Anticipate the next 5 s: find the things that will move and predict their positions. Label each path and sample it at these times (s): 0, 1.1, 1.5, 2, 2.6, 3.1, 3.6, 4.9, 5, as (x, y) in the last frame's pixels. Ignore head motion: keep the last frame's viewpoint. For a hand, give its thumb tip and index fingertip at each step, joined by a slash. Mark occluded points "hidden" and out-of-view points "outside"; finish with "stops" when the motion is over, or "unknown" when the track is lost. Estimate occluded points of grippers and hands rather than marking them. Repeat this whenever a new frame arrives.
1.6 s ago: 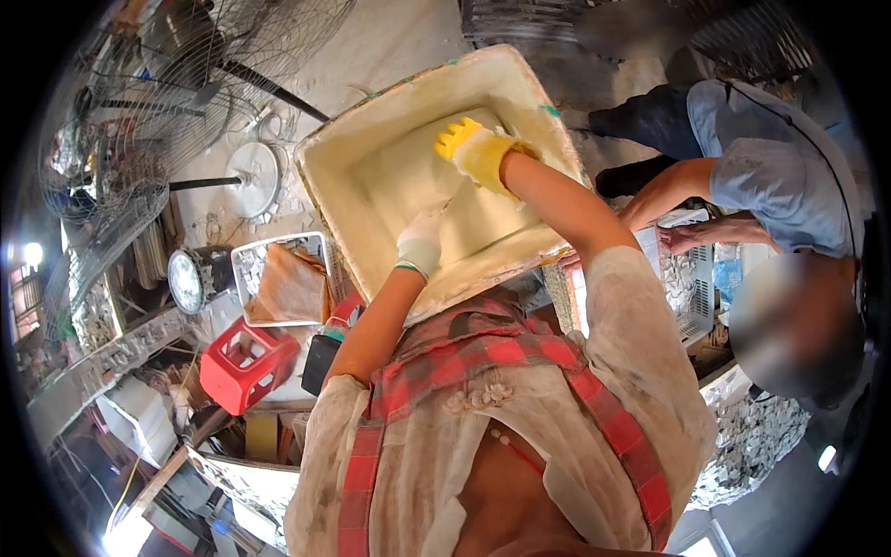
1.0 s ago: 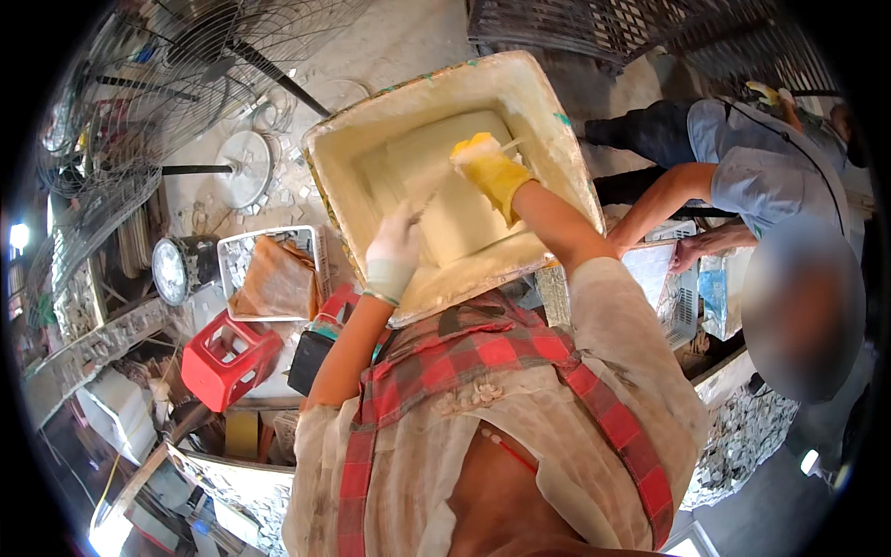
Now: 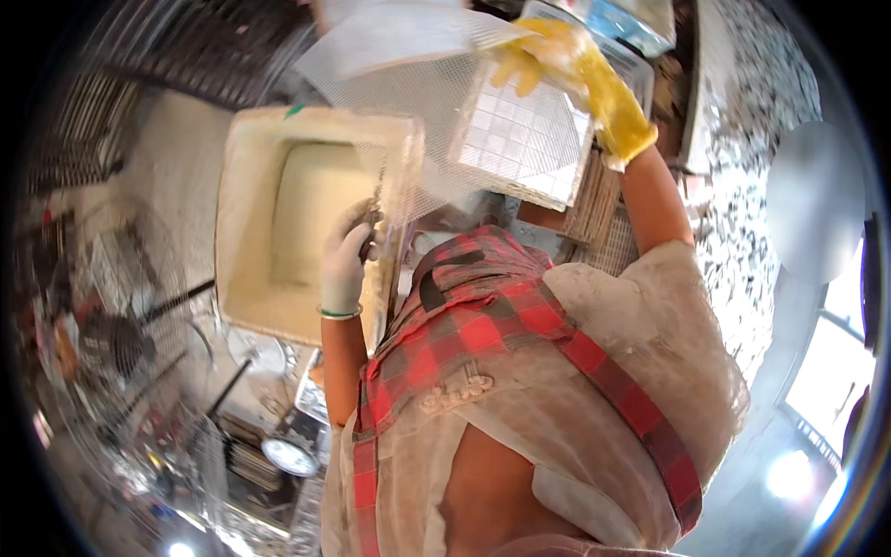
thin metal pick tool: (376, 203) (450, 141) (441, 150) (460, 161) (462, 159) (456, 162) (458, 164) (408, 161) (354, 150)
white mesh sheet: (425, 111) (523, 133) (521, 136) (524, 136) (524, 134) (518, 133) (520, 141) stops
left hand: (364, 226)/(372, 204) (446, 146)/(449, 141) (436, 153)/(440, 145) (446, 176)/(451, 165) (448, 175)/(452, 166) (439, 176)/(449, 162) (440, 180)/(445, 171) (421, 176)/(411, 158) (370, 170)/(353, 155)
right hand: (524, 44)/(499, 48) (575, 135)/(562, 134) (574, 136)/(561, 135) (571, 136)/(560, 136) (580, 137)/(572, 136) (564, 169)/(573, 146) (503, 147)/(496, 132) (460, 129)/(454, 113) (486, 166)/(473, 153)

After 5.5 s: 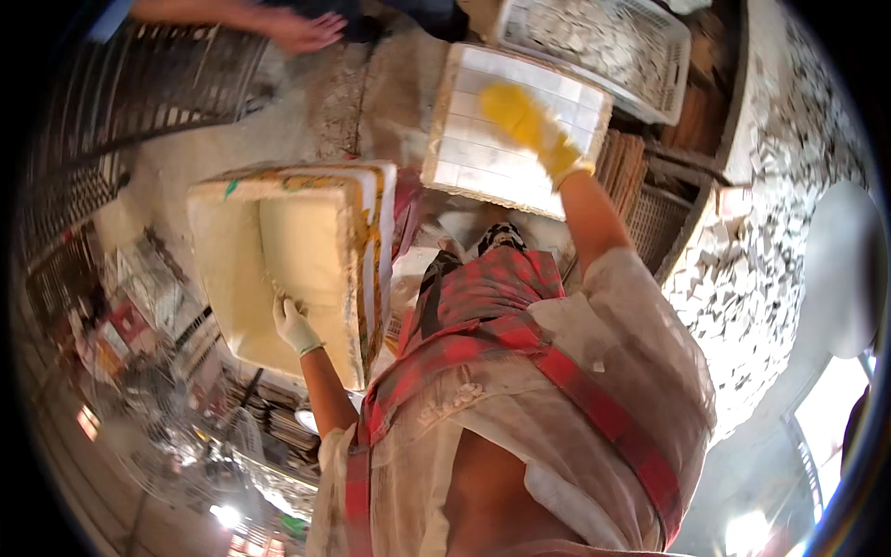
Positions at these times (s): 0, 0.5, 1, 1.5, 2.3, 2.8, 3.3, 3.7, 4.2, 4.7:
thin metal pick tool: (277, 290) (281, 270) (321, 262) (300, 300) (307, 304) (302, 300) (446, 214) (433, 154) (428, 144) (420, 145)
white mesh sheet: hidden (344, 208) (344, 208) (349, 204) (240, 229) (325, 196) (542, 176) (511, 134) stops
left hand: (285, 300)/(282, 291) (290, 278)/(290, 275) (336, 279)/(327, 263) (317, 318)/(308, 310) (319, 328)/(318, 308) (303, 328)/(305, 305) (440, 217)/(447, 211) (425, 159)/(430, 152) (419, 150)/(424, 148) (410, 154)/(411, 152)
right hand: (499, 99)/(484, 88) (452, 127)/(449, 142) (278, 221)/(244, 234) (301, 220)/(301, 215) (158, 290)/(158, 284) (337, 209)/(287, 226) (633, 213)/(609, 197) (582, 155)/(566, 145) (570, 143)/(557, 138) (569, 146)/(561, 139)

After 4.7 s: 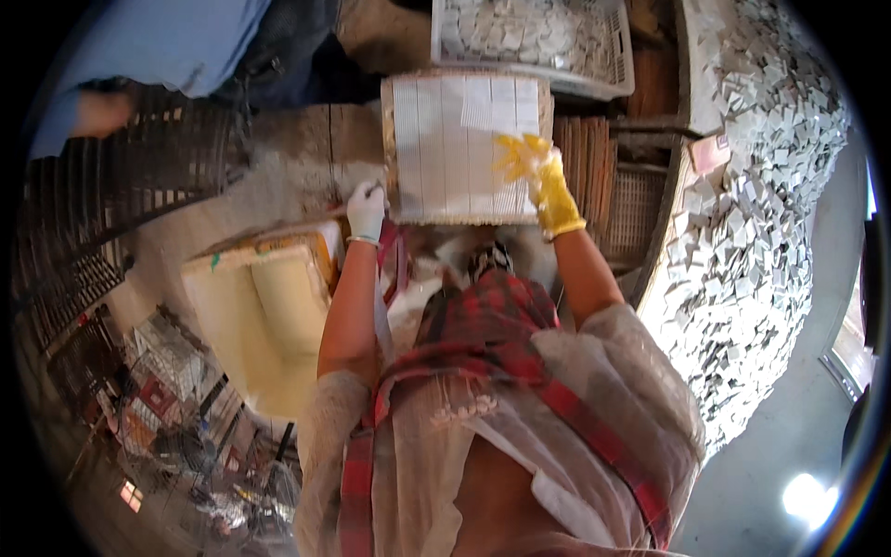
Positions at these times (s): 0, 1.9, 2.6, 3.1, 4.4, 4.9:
thin metal pick tool: (384, 181) (399, 221) (402, 241) (256, 308) (320, 308) (302, 338)
left hand: (377, 192)/(378, 189) (391, 238)/(393, 225) (392, 270)/(387, 253) (275, 329)/(260, 318) (331, 321)/(331, 314) (316, 353)/(317, 348)
right hand: (520, 148)/(512, 142) (424, 165)/(415, 156) (445, 65)/(416, 62) (519, 126)/(523, 110) (266, 284)/(250, 295) (295, 273)/(294, 268)

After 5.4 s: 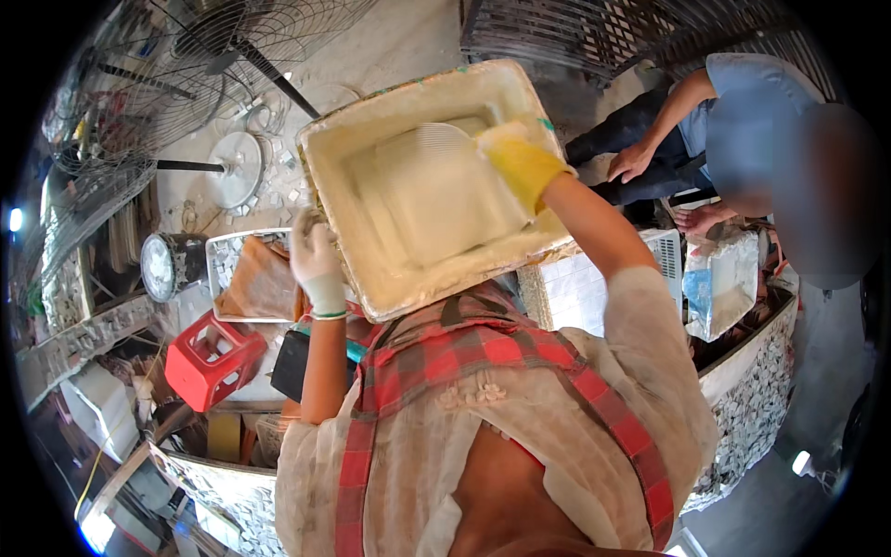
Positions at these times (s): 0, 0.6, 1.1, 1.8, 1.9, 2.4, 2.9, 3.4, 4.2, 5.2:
thin metal pick tool: (310, 199) (457, 211) (493, 249) (546, 355) (541, 356) (553, 269) (552, 255) (543, 248) (545, 265) (542, 262)
white mesh sheet: (452, 181) (519, 146) (604, 275) (572, 404) (563, 404) (587, 310) (589, 298) (582, 295) stops
left hand: (322, 228)/(312, 212) (435, 230)/(447, 217) (468, 255)/(484, 248) (545, 351)/(545, 354) (540, 352)/(540, 354) (551, 269)/(553, 268) (549, 256)/(552, 254) (536, 249)/(540, 242) (528, 271)/(538, 264) (527, 259)/(536, 258)
right hand: (484, 143)/(476, 139) (579, 96)/(555, 79) (671, 288)/(673, 266) (590, 439)/(594, 429) (582, 444)/(582, 434) (607, 352)/(606, 344) (617, 335)/(612, 328) (604, 329)/(603, 318) (606, 335)/(604, 327) (609, 338)/(604, 328)

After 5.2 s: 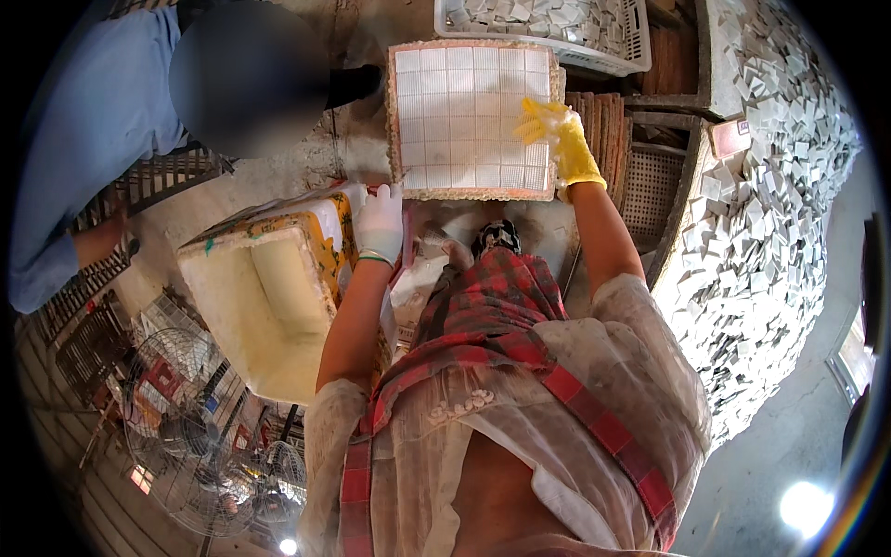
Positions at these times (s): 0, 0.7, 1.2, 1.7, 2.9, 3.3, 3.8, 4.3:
thin metal pick tool: (400, 182) (394, 183) (397, 184) (390, 206) (286, 315) (325, 285) (296, 323) (271, 254)
left hand: (387, 208)/(391, 191) (383, 209)/(388, 190) (388, 213)/(389, 193) (390, 225)/(386, 210) (293, 330)/(288, 324) (327, 292)/(328, 287) (306, 322)/(299, 317) (290, 270)/(281, 258)
right hand: (545, 110)/(531, 108) (545, 108)/(548, 92) (411, 144)/(398, 127) (507, 97)/(481, 97) (469, 163)/(458, 187) (238, 311)/(230, 290) (254, 274)/(239, 281) (249, 275)/(225, 275)

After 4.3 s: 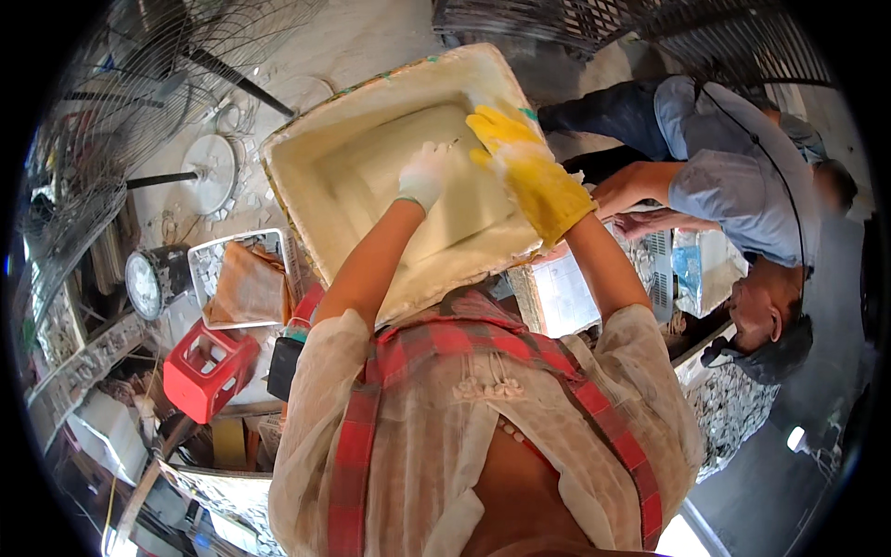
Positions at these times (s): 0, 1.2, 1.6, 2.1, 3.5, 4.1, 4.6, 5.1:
thin metal pick tool: (450, 145) (439, 212) (301, 234) (299, 212) (302, 213) (303, 216) (298, 209) (299, 208)
white mesh sheet: (425, 181) (444, 176) (410, 189) stops
left hand: (436, 169)/(444, 155) (422, 235)/(429, 222) (313, 263)/(303, 239) (305, 246)/(293, 228) (309, 247)/(295, 227) (309, 250)/(295, 229) (306, 243)/(293, 223) (306, 242)/(293, 223)
right hand: (485, 152)/(481, 122) (425, 143)/(419, 139) (407, 136)/(407, 115) (448, 200)/(446, 192) (341, 189)/(333, 176) (381, 171)/(384, 156) (406, 152)/(405, 155) (468, 166)/(475, 166)

